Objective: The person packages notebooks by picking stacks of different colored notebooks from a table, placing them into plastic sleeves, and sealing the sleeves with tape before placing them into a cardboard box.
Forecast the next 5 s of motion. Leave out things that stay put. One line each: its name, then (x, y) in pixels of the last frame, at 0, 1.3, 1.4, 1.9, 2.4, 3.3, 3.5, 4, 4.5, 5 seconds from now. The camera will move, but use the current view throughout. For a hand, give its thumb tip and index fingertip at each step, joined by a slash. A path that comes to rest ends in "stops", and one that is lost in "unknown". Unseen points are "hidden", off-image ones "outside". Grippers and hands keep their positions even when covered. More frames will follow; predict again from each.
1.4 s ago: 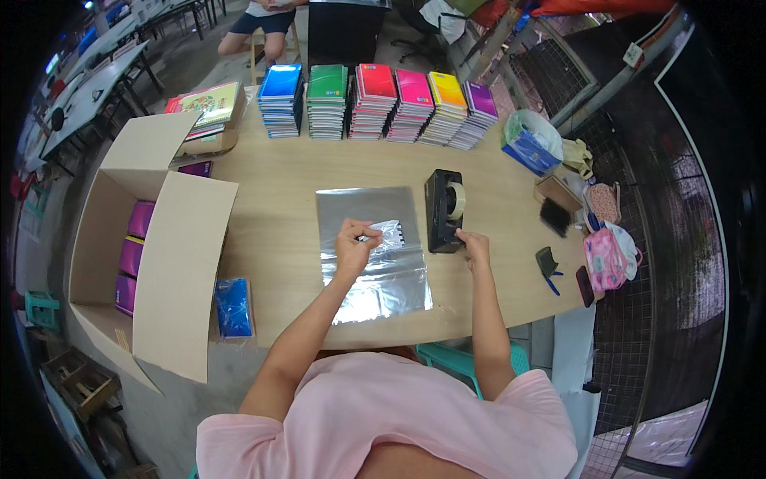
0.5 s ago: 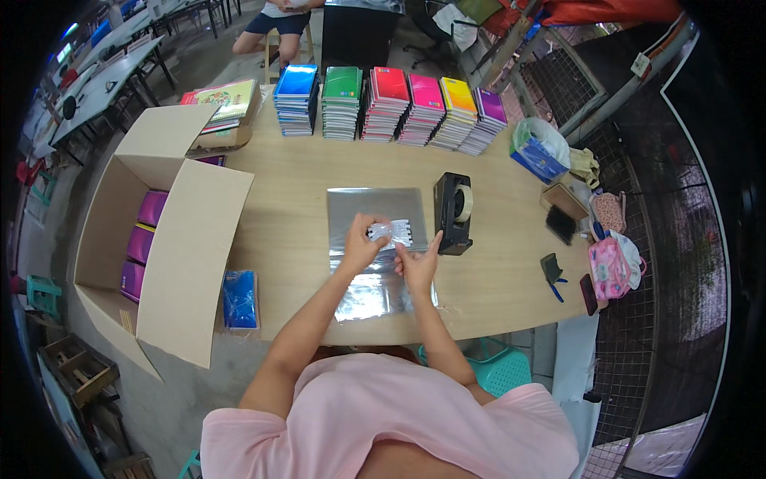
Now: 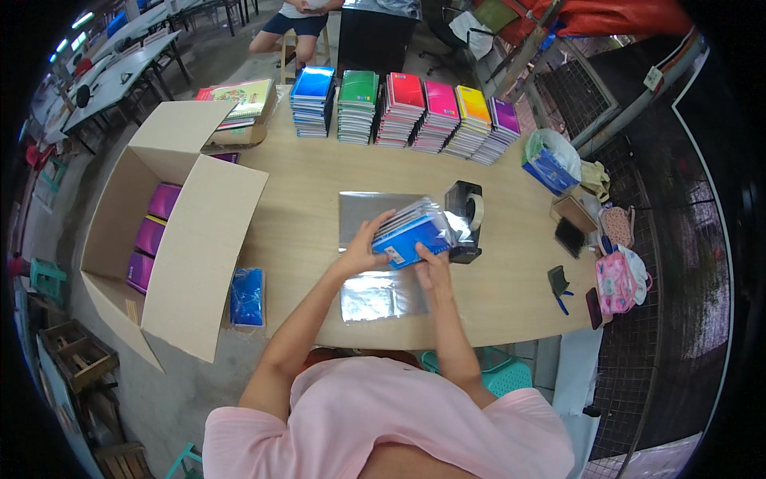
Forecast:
plastic-wrapped notebook bundle: (412, 235) (400, 231) (399, 233) (396, 235) (396, 231) (392, 231) (397, 234) (401, 231) (399, 233) (404, 236)
left hand: (394, 252)/(386, 207) (395, 251)/(388, 225) (390, 255)/(392, 234) (371, 261)/(410, 241) (399, 248)/(402, 223) (398, 234)/(389, 215) (398, 239)/(396, 223) (396, 235)/(398, 226) (393, 237)/(394, 234) (403, 253)/(396, 201)
right hand: (417, 244)/(417, 226) (418, 238)/(423, 235) (429, 227)/(432, 217) (419, 227)/(410, 222) (394, 233)/(403, 182) (399, 227)/(399, 221) (402, 243)/(401, 238) (475, 240)/(473, 246) (428, 252)/(424, 255) (398, 257)/(409, 271)

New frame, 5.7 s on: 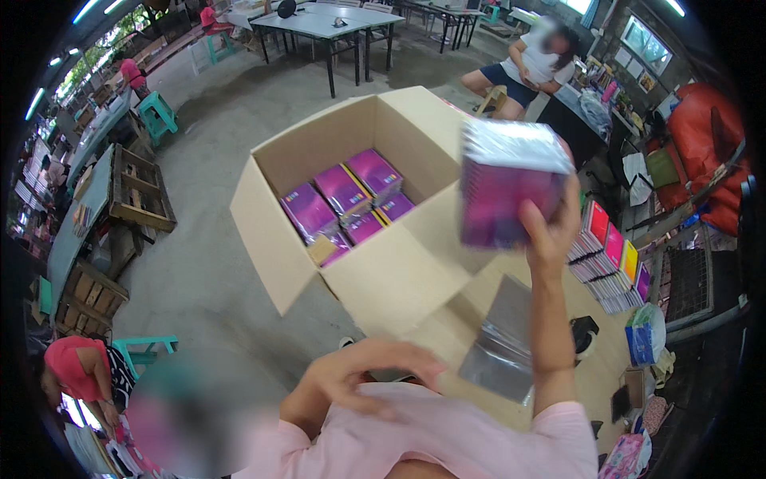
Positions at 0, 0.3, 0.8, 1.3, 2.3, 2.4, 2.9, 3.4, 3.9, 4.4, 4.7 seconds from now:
plastic-wrapped notebook bundle: (512, 186) (363, 208) (387, 211) hidden hidden hidden hidden hidden hidden hidden hidden
bunch of assorted colored spiral notebooks: hidden hidden hidden hidden hidden hidden (572, 122) (537, 244) (533, 259) (530, 261) (542, 289)
left hand: (386, 422)/(432, 366) (210, 369)/(209, 305) (193, 378)/(199, 327) (555, 321)/(565, 300) (532, 170)/(547, 168) (533, 171)/(549, 175) (570, 111)/(562, 97) (533, 228)/(535, 228) (526, 251)/(533, 254) (526, 251)/(532, 250) (539, 276)/(544, 284)
right hand: (513, 204)/(548, 147) (358, 194)/(371, 198) (327, 206)/(343, 197) (554, 372)/(546, 336) (573, 209)/(580, 209) (574, 204)/(585, 202) (596, 200)/(602, 204) (597, 219)/(605, 203) (573, 239)/(568, 221) (584, 224)/(583, 215) (579, 262)/(574, 254)

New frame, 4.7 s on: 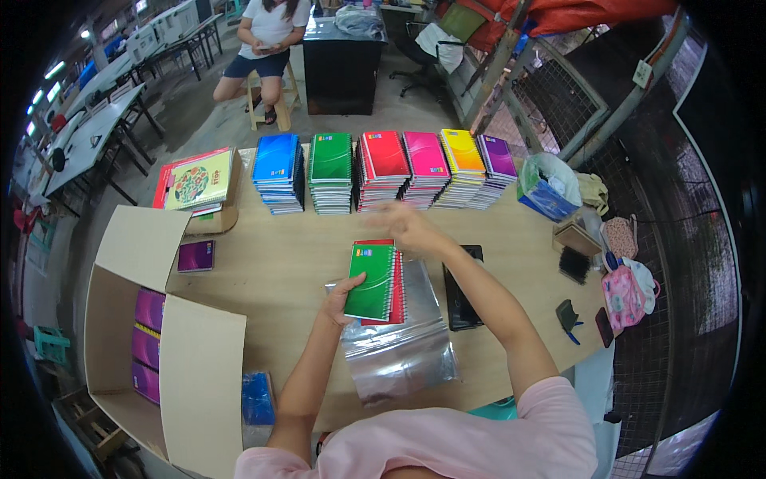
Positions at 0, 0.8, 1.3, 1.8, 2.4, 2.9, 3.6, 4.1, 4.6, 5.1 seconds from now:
bunch of assorted colored spiral notebooks: (375, 281) (392, 270) (404, 271) (389, 264) (406, 293) (410, 299) (401, 292) (414, 329) (451, 364) (383, 337)
left hand: (359, 274)/(375, 273) (382, 263)/(391, 260) (377, 264)/(404, 253) (378, 263)/(384, 254) (388, 276)/(401, 273) (401, 293)/(407, 286) (395, 287)/(396, 279) (411, 339)/(408, 315) (401, 377)/(392, 329) (387, 374)/(366, 319)
right hand: (392, 224)/(378, 223) (486, 151)/(481, 128) (426, 285)/(416, 258) (434, 158)/(446, 152) (428, 277)/(408, 267) (489, 176)/(501, 154) (508, 214)/(505, 192) (440, 383)/(429, 339) (466, 376)/(447, 348) (386, 366)/(410, 302)

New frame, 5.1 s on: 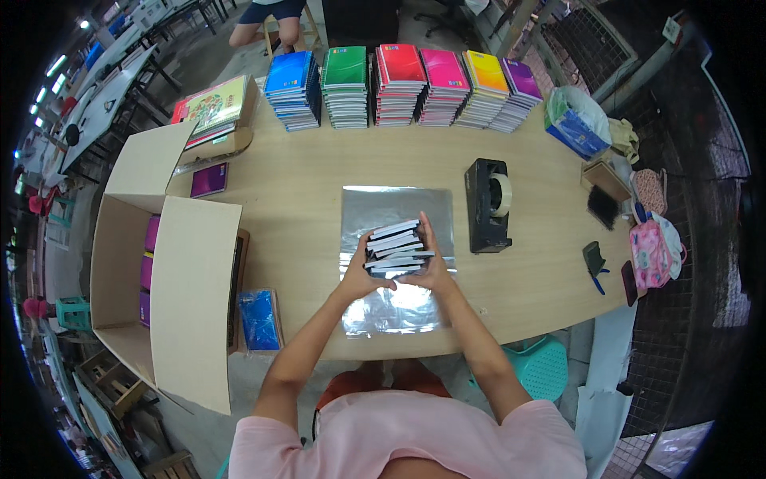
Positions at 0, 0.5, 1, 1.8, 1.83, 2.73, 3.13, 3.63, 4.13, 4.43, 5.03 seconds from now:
bunch of assorted colored spiral notebooks: (396, 249) (398, 248) (402, 252) (407, 242) (408, 241) (408, 240) (409, 241) (409, 236) (412, 252) (409, 249) (398, 250)
left hand: (399, 292)/(379, 230) (398, 279)/(376, 226) (408, 281)/(384, 219) (411, 271)/(390, 224) (412, 273)/(389, 224) (415, 261)/(394, 219) (415, 260)/(395, 223) (373, 291)/(352, 230) (372, 292)/(349, 228) (371, 293)/(349, 230) (374, 296)/(378, 292)
right hand: (398, 282)/(426, 211) (396, 281)/(421, 221) (392, 279)/(429, 217) (399, 269)/(423, 217) (398, 268)/(424, 217) (416, 233)/(421, 215) (395, 248)/(419, 221) (398, 249)/(424, 220) (393, 258)/(399, 229) (388, 255)/(393, 224) (409, 307)/(408, 292)

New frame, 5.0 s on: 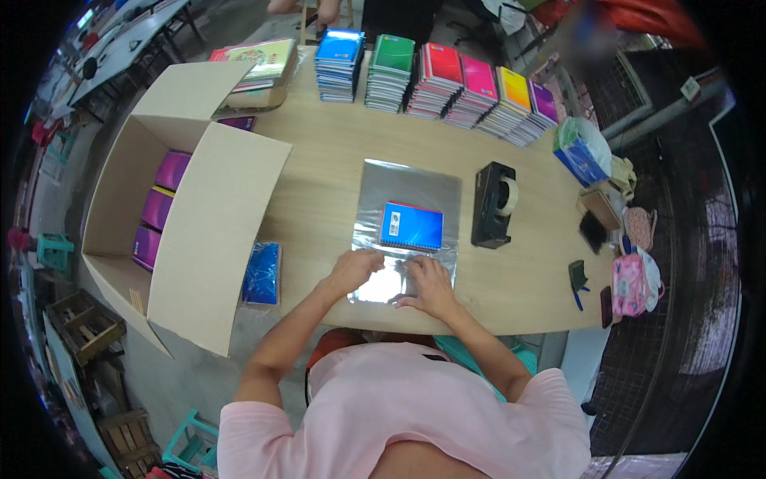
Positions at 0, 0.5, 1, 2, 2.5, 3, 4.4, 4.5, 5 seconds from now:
left hand: (375, 268)/(379, 265) (356, 234)/(357, 218) (413, 278)/(421, 245) (408, 264)/(423, 235) (409, 254)/(407, 236) (402, 259)/(402, 237) (390, 248)/(400, 222) (394, 248)/(404, 222) (411, 250)/(405, 241)
right hand: (407, 282)/(410, 268) (440, 256)/(441, 251) (439, 212)/(442, 210) (419, 205)/(413, 203) (411, 228)/(408, 225) (406, 239)/(403, 224) (417, 227)/(431, 208) (409, 225)/(435, 200) (406, 239)/(407, 200)

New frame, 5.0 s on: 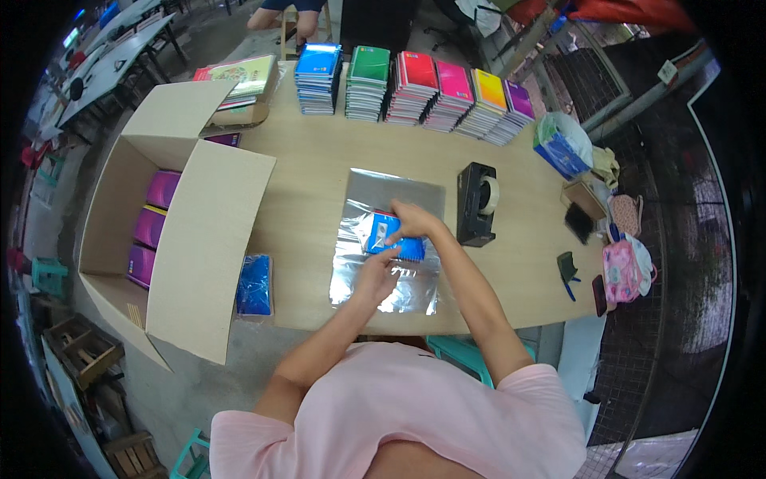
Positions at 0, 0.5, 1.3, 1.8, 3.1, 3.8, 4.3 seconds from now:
bunch of assorted colored spiral notebooks: (395, 237) (402, 217) (413, 218) stops
clear plastic wrapping sheet: (393, 237) (401, 220) (412, 221) stops
left hand: (397, 253)/(391, 245) (404, 252)/(377, 202) (374, 251)/(372, 221) (361, 245)/(409, 232) (410, 224)/(398, 209) (404, 224)/(405, 217) (404, 226)/(404, 222)
right hand: (391, 243)/(390, 206) (395, 241)/(413, 202) (446, 240)/(433, 215) (425, 221)/(424, 216) (412, 207)/(409, 197) (482, 222)/(479, 227) (441, 242)/(434, 250)

